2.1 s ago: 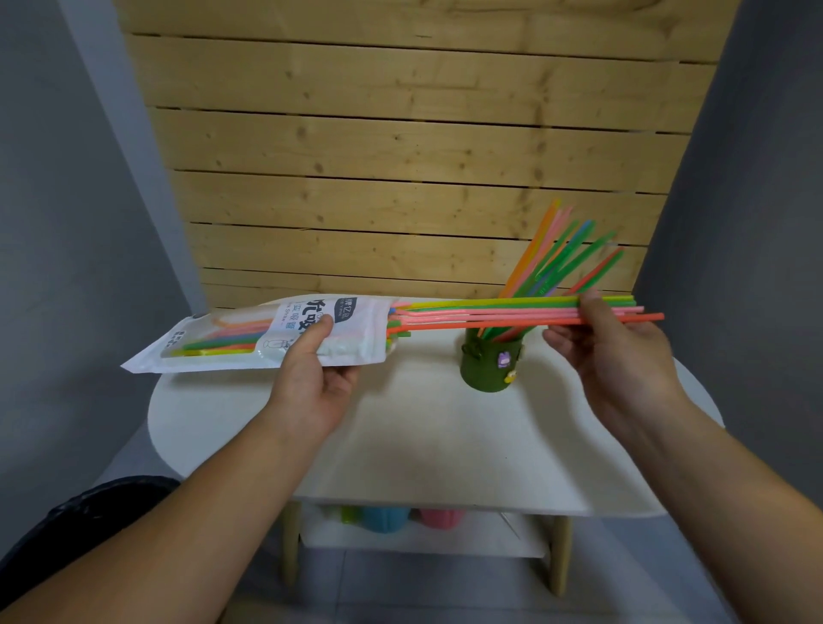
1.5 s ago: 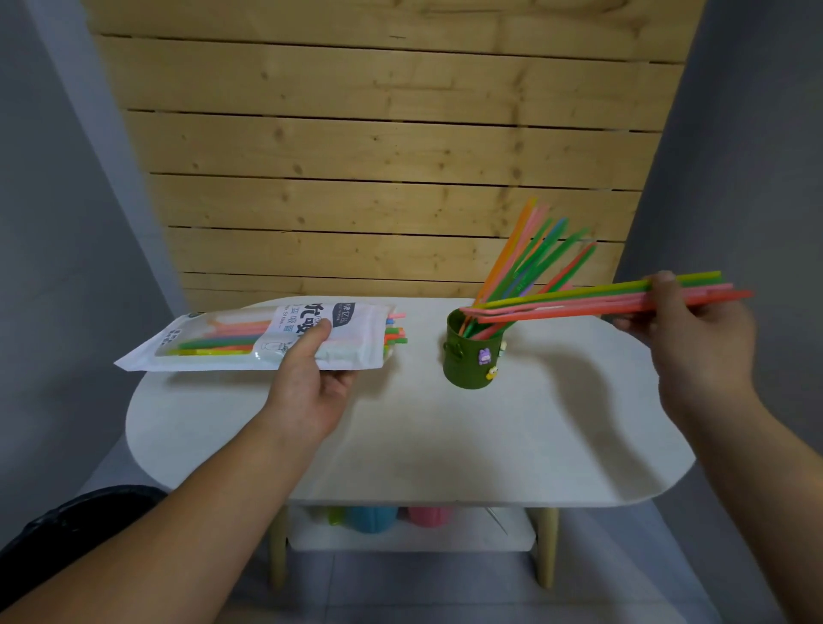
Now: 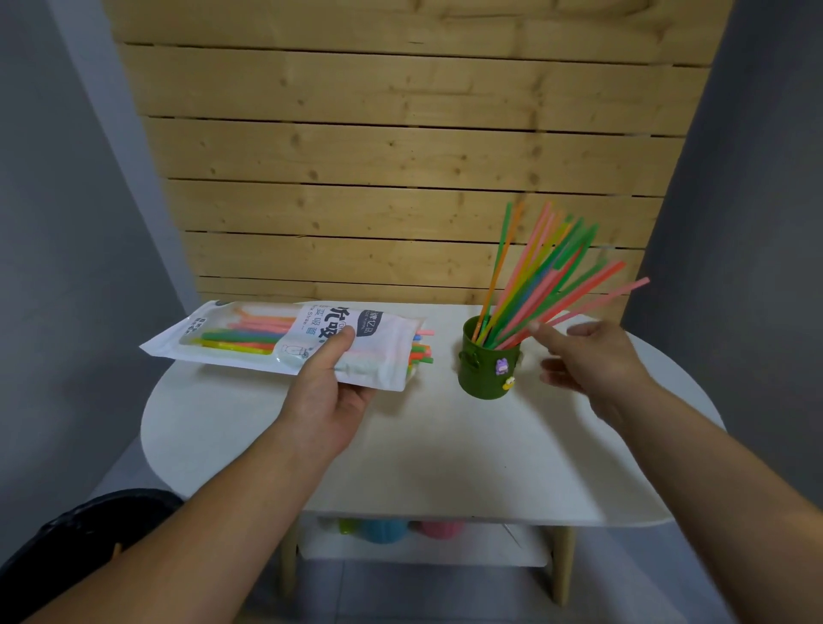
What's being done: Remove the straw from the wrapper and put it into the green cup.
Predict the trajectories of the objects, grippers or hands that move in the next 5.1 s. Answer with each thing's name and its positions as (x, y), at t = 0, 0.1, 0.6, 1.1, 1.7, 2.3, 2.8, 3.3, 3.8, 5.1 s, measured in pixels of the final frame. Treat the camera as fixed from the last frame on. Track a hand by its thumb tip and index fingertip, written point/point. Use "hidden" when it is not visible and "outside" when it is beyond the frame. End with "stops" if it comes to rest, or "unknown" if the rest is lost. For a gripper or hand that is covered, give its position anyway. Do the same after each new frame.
white plastic straw bag: (291, 345) (292, 341) (306, 331) (299, 338) (292, 339) (296, 341) (276, 342) (276, 342) (287, 343) (303, 329)
bunch of orange, pink and green straws: hidden hidden (444, 360) (450, 349) (444, 344) (448, 335) (536, 317) (614, 303) (564, 307) (566, 306)
left hand: (363, 329)/(358, 320) (365, 327)/(360, 317) (380, 328)/(368, 312) (372, 329)/(364, 313) (364, 324)/(355, 310) (366, 326)/(357, 316) (352, 328)/(346, 318) (357, 327)/(348, 319) (359, 330)/(348, 323) (381, 324)/(371, 307)
right hand: (528, 321)/(554, 337) (518, 337)/(528, 370) (449, 344)/(444, 351) (475, 346)/(471, 343) (479, 332)/(478, 333) (471, 320)/(457, 329) (584, 297)/(572, 299) (643, 279)/(630, 295) (567, 287)/(558, 306) (436, 356)/(427, 357)

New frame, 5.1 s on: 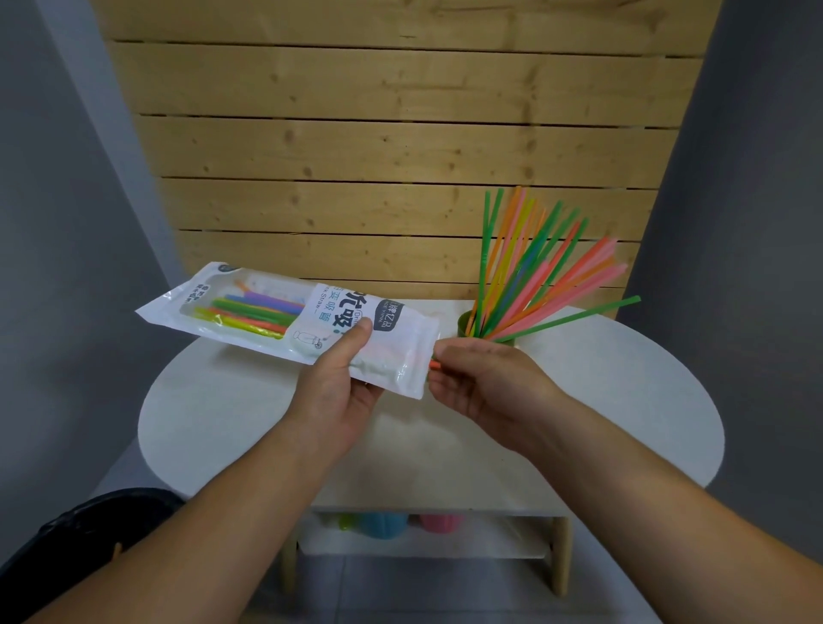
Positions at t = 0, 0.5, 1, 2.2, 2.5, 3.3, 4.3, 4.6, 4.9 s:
white plastic straw bag: (298, 325) (284, 331) (279, 331) (277, 338) (262, 342) (260, 339) (269, 338) (273, 338) (281, 335)
bunch of green and orange straws: (435, 363) (439, 348) (436, 343) (460, 325) (517, 315) (630, 312) (545, 289) (549, 299) (560, 303)
left hand: (376, 319)/(366, 302) (361, 317)/(350, 304) (358, 317)/(346, 307) (353, 321)/(342, 314) (341, 322)/(333, 314) (345, 321)/(334, 311) (346, 327)/(339, 319) (349, 326)/(342, 317) (356, 322)/(347, 314)
right hand: (431, 350)/(423, 352) (463, 349)/(458, 345) (445, 346)/(439, 359) (515, 313)/(499, 314) (571, 300)/(556, 301) (689, 296)/(672, 308) (564, 266)/(556, 283) (535, 285)/(540, 296) (526, 319)/(555, 315)

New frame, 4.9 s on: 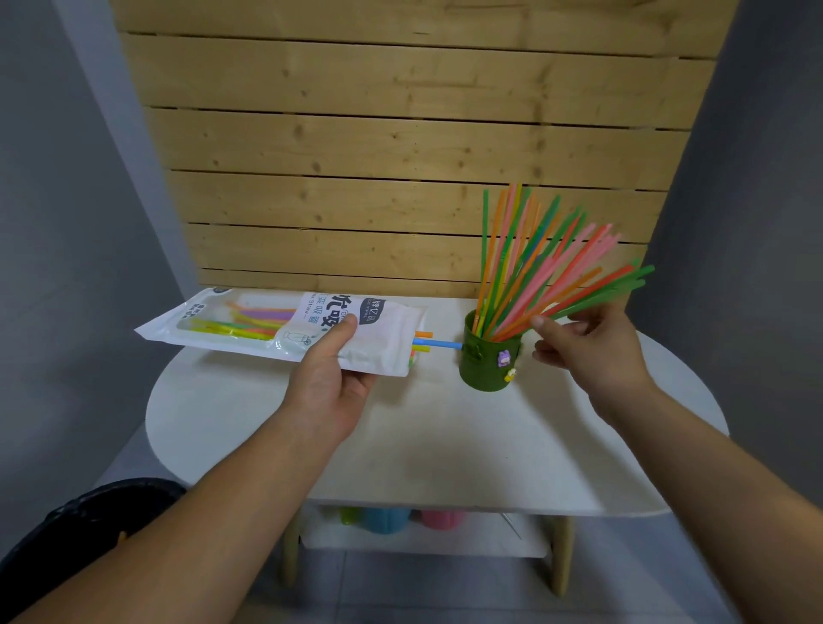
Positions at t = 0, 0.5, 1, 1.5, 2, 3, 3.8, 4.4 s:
white plastic straw bag: (291, 328) (296, 321) (299, 311) (281, 321) (291, 329) (279, 329) (283, 327) (291, 324)
bunch of blue, orange and yellow straws: hidden (443, 349) (440, 356) (447, 333) (449, 332) (606, 311) (554, 289) (573, 316)
left hand: (365, 318)/(356, 309) (373, 315)/(364, 304) (379, 316)/(368, 297) (359, 309)/(350, 298) (365, 318)/(358, 309) (359, 319)/(349, 310) (358, 319)/(351, 308) (365, 314)/(356, 304)
right hand: (535, 318)/(563, 314) (466, 340)/(459, 352) (442, 351)/(439, 350) (481, 344)/(481, 343) (466, 319)/(452, 326) (619, 292)/(610, 308) (544, 281)/(537, 295) (516, 350)/(543, 374)

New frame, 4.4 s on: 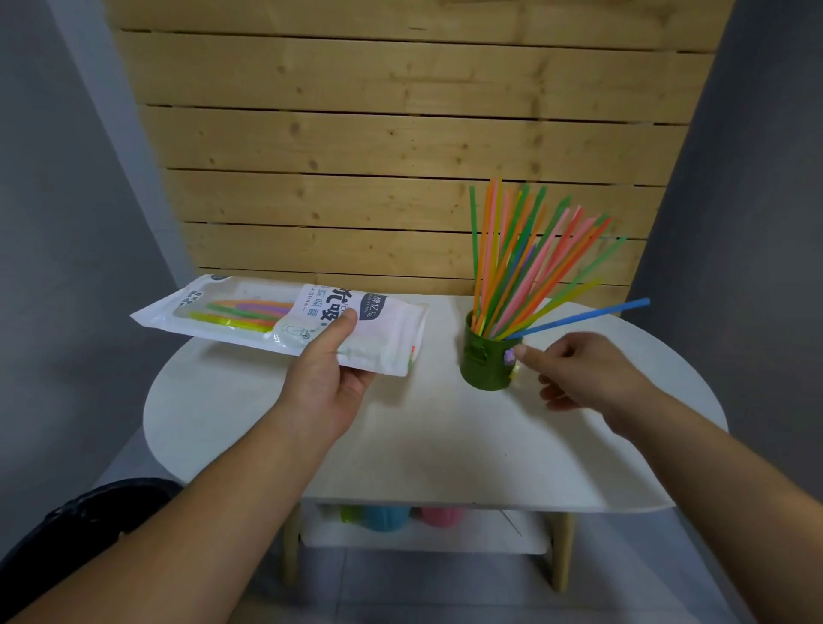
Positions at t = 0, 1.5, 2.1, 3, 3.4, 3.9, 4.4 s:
bunch of purple and orange straws: hidden (447, 336) (464, 327) (560, 306) (535, 306) (549, 306) (549, 306)
bunch of pink, green and red straws: hidden hidden hidden hidden hidden (444, 356) (452, 339)
right hand: (514, 347)/(542, 371) (480, 325)/(472, 346) (507, 319)/(491, 323) (585, 281)/(578, 297) (537, 279)/(539, 299) (467, 346)/(462, 362) (486, 346)/(479, 350)

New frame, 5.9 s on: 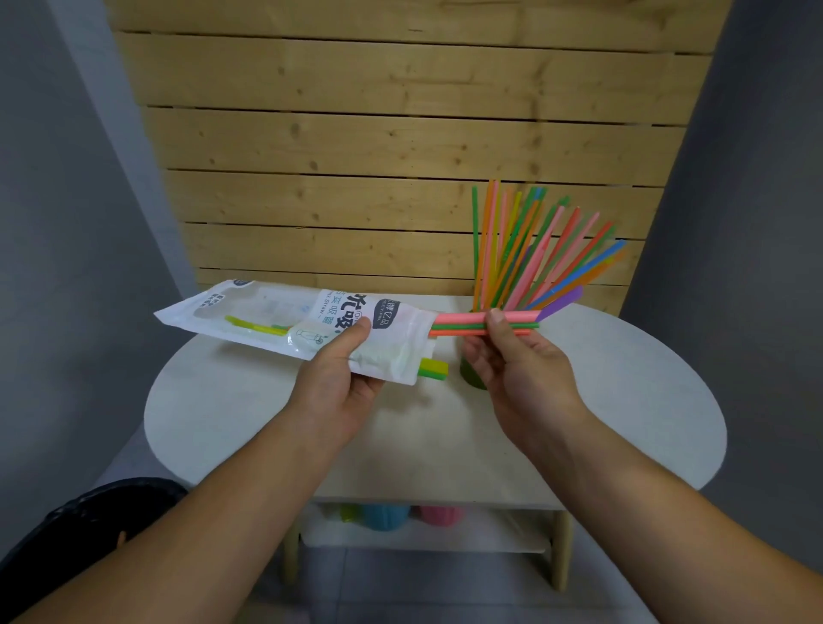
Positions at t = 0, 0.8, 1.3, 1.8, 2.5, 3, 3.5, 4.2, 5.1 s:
white plastic straw bag: (304, 327) (287, 327) (287, 326) (299, 328) (292, 329) (289, 308) (302, 276) (304, 310) (318, 323)
bunch of pink, green and red straws: (460, 323) (593, 295) (594, 282) (553, 300) (541, 284) stops
bunch of green and yellow straws: (433, 369) (422, 357) (419, 360) (429, 371) (422, 371) (438, 378) (447, 409) (460, 355) (468, 337)
left hand: (377, 321)/(371, 308) (366, 319)/(359, 309) (362, 320)/(356, 308) (372, 325)/(364, 313) (365, 326)/(358, 313) (381, 322)/(370, 301) (401, 333)/(394, 303) (379, 324)/(374, 306) (389, 323)/(383, 308)
right hand: (491, 313)/(479, 320) (629, 274)/(617, 282) (637, 252)/(627, 258) (557, 281)/(555, 288) (519, 283)/(522, 301) (501, 364)/(515, 394) (446, 371)/(427, 388) (480, 337)/(474, 341) (475, 314)/(468, 321)

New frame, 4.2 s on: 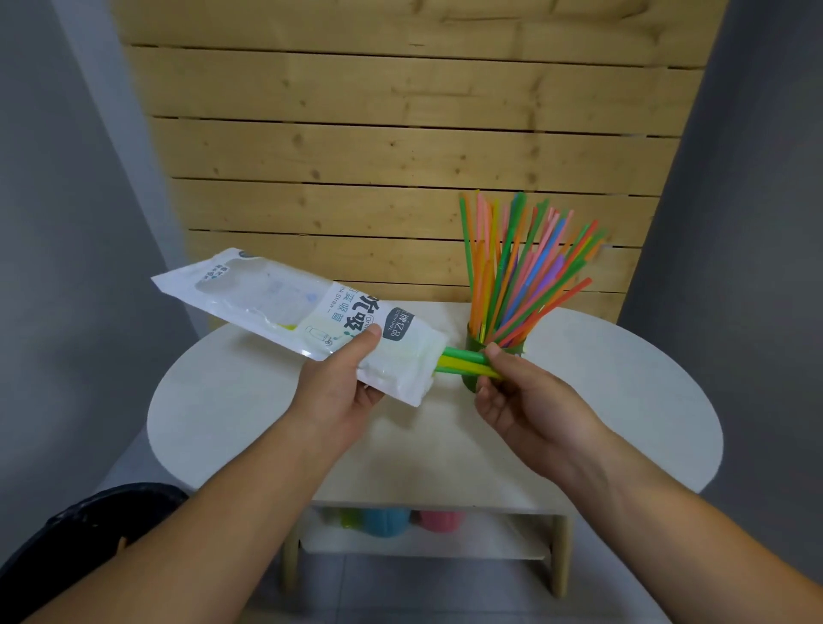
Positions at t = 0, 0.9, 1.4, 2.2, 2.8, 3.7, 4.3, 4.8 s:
white plastic straw bag: (309, 318) (322, 331) (291, 333) (301, 332) (308, 332) (308, 326) (332, 260) (290, 316)
bunch of green and yellow straws: (462, 363) (469, 344) (534, 323) (624, 290) (569, 307) (576, 313) stops
wide yellow straw: hidden hidden hidden hidden hidden (431, 383) (393, 358) (444, 352)
left hand: (382, 331)/(377, 314) (392, 331)/(386, 315) (369, 328)/(366, 320) (375, 332)/(367, 320) (381, 336)/(372, 323) (384, 333)/(377, 318) (424, 347)/(416, 313) (359, 310)/(354, 300)
right hand: (481, 345)/(476, 349) (476, 322)/(469, 328) (577, 301)/(562, 307) (656, 260)/(638, 275) (543, 301)/(546, 308) (535, 342)/(551, 343) (477, 359)/(427, 369) (488, 343)/(491, 355)

